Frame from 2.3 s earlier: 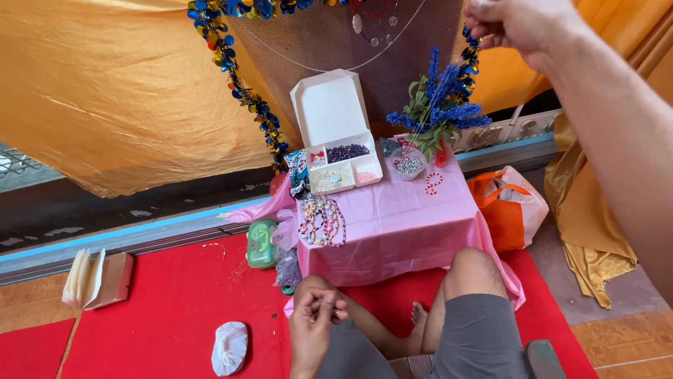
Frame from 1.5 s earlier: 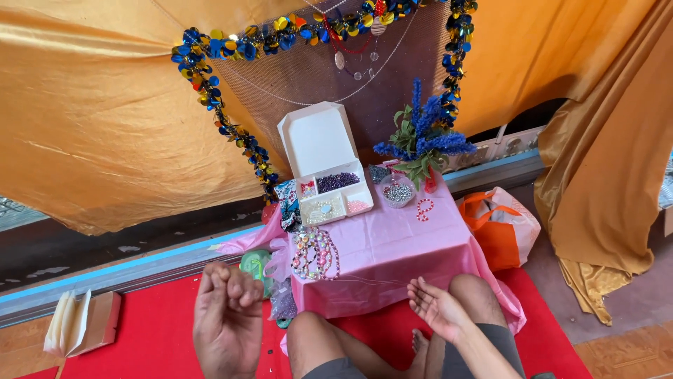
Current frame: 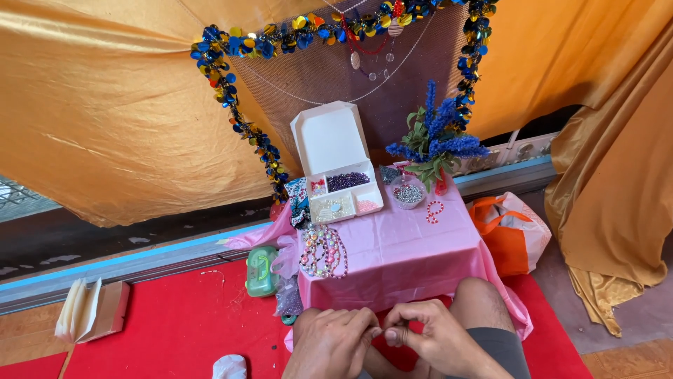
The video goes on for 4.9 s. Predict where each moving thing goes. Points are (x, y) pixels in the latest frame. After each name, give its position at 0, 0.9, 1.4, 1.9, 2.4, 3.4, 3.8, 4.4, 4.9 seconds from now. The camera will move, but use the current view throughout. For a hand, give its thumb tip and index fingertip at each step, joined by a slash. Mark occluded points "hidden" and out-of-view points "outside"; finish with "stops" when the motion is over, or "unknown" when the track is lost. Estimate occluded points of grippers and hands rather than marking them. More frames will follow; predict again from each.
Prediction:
thin clear beading thread: hidden hidden (381, 289) (388, 301) (385, 300) (397, 322) (394, 322) (395, 325) (388, 307)
left hand: (369, 333)/(366, 328) (375, 334)/(371, 332) (345, 302)/(347, 294) (385, 303)/(387, 296) (380, 306)/(383, 307) (393, 325)/(393, 317) (390, 324)/(387, 318) (387, 311)/(386, 305) (380, 291)/(380, 291)
right hand: (389, 337)/(387, 335) (390, 339)/(388, 334) (395, 307)/(389, 310) (397, 314)/(394, 317) (395, 317)/(387, 309) (402, 311)/(396, 310) (398, 317)/(390, 312) (395, 312)/(392, 311) (390, 299)/(389, 294)

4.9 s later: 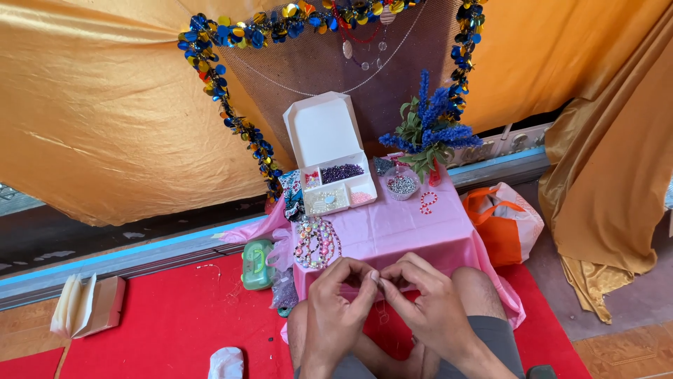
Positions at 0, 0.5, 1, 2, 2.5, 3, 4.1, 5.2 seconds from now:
thin clear beading thread: (381, 295) (387, 264) (373, 257) (389, 235) (385, 255) (380, 257) (387, 291) (391, 282)
left hand: (373, 280)/(373, 280) (383, 252)/(388, 252) (369, 235)/(370, 237) (374, 221)/(373, 224) (380, 243)/(381, 245) (377, 241)/(377, 244) (373, 259)/(377, 257) (380, 269)/(385, 265)
right hand: (383, 288)/(381, 282) (394, 265)/(387, 265) (383, 268)/(376, 269) (398, 242)/(380, 231) (386, 262)/(374, 252) (385, 265)/(376, 256) (382, 273)/(372, 267) (391, 276)/(385, 275)

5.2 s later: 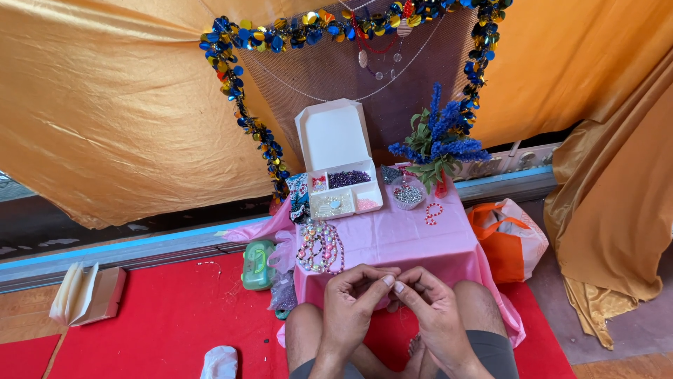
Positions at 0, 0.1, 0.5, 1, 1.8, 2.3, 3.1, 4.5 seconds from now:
thin clear beading thread: (397, 295) (398, 295) (399, 287) (396, 287) (404, 303) (411, 312) (411, 318) (355, 206)
left hand: (387, 281)/(392, 277) (387, 282)/(392, 278) (394, 284)/(396, 277) (391, 284)/(391, 275) (400, 299)/(399, 286) (406, 310)/(407, 301) (404, 302)/(406, 291) (348, 192)/(347, 186)
right hand: (398, 289)/(392, 287) (398, 290)/(391, 287) (402, 292)/(397, 292) (401, 295)/(395, 294) (409, 310)/(401, 304) (417, 319)/(410, 312) (411, 311)/(405, 302) (360, 198)/(353, 199)

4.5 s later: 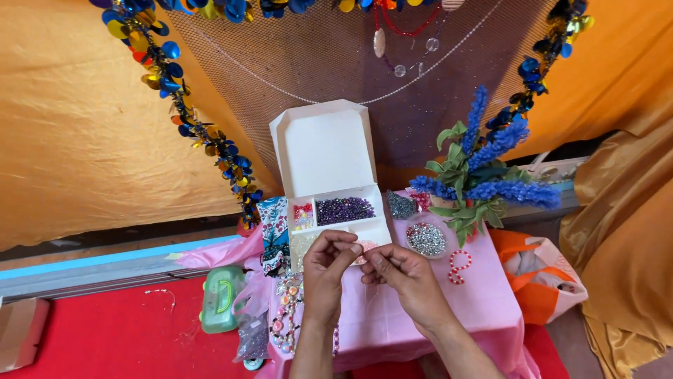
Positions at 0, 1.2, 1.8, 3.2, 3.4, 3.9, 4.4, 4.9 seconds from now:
left hand: (357, 249)/(355, 239) (364, 260)/(359, 240) (360, 242)/(366, 231) (366, 252)/(371, 252) stops

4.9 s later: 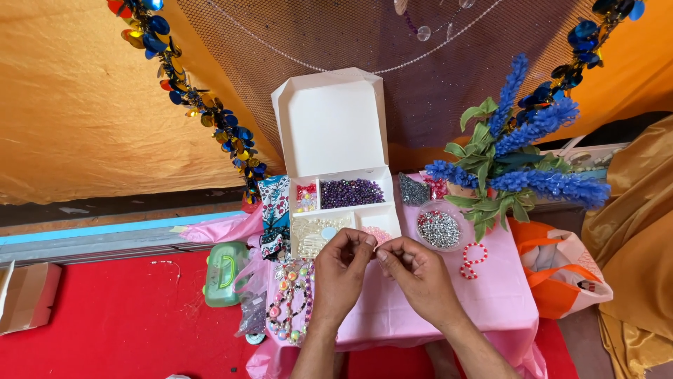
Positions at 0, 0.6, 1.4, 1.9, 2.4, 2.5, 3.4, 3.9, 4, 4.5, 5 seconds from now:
thin clear beading thread: (374, 257) (380, 255) (382, 259) (383, 265) (388, 267) (389, 266) (392, 267) (389, 256) stops
small pearl bead: hidden hidden hidden hidden hidden hidden hidden (341, 234) (341, 229) (368, 229) (371, 226)
left hand: (372, 243)/(373, 245) (378, 244)/(379, 242) (312, 242)/(312, 231) (339, 244)/(343, 229) (333, 233)/(339, 230) (330, 235)/(339, 229) (328, 239)/(335, 233) (334, 238)/(337, 222) (337, 232)/(339, 219) (365, 232)/(371, 218) (359, 231)/(365, 217)
right hand: (383, 259)/(376, 256) (384, 251)/(375, 250) (388, 241)/(383, 243) (388, 241)/(385, 243) (394, 244)/(389, 245) (394, 244)/(389, 245) (397, 243)/(393, 245) (393, 244)/(389, 246) (393, 243)/(388, 245) (390, 239)/(384, 238) (386, 242)/(380, 242)

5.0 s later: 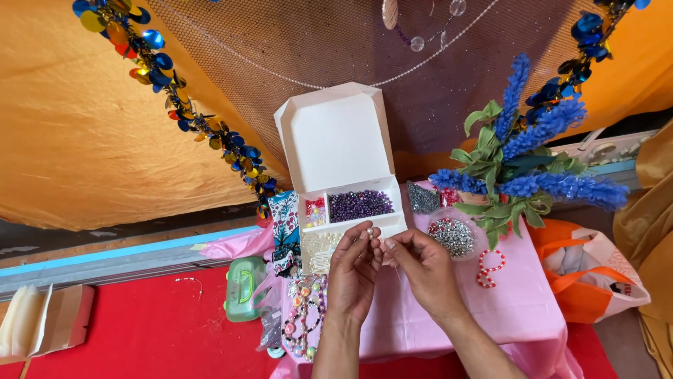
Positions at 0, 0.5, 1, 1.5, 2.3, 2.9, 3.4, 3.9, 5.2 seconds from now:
thin clear beading thread: (393, 261) (388, 265) (385, 267) (385, 249) (378, 248) (377, 251) (379, 253) (378, 254) (384, 247)
small pearl bead: (375, 232) (369, 230) (370, 234) (376, 243) (374, 242) (375, 243) (378, 246) hidden (414, 330)
left hand: (364, 238)/(369, 223) (364, 237)/(371, 225) (363, 240)/(370, 227) (374, 250)/(377, 240) (371, 246)/(371, 239) (372, 246)/(373, 238) (376, 248)/(377, 241) (355, 238)/(359, 229) (351, 237)/(352, 230)

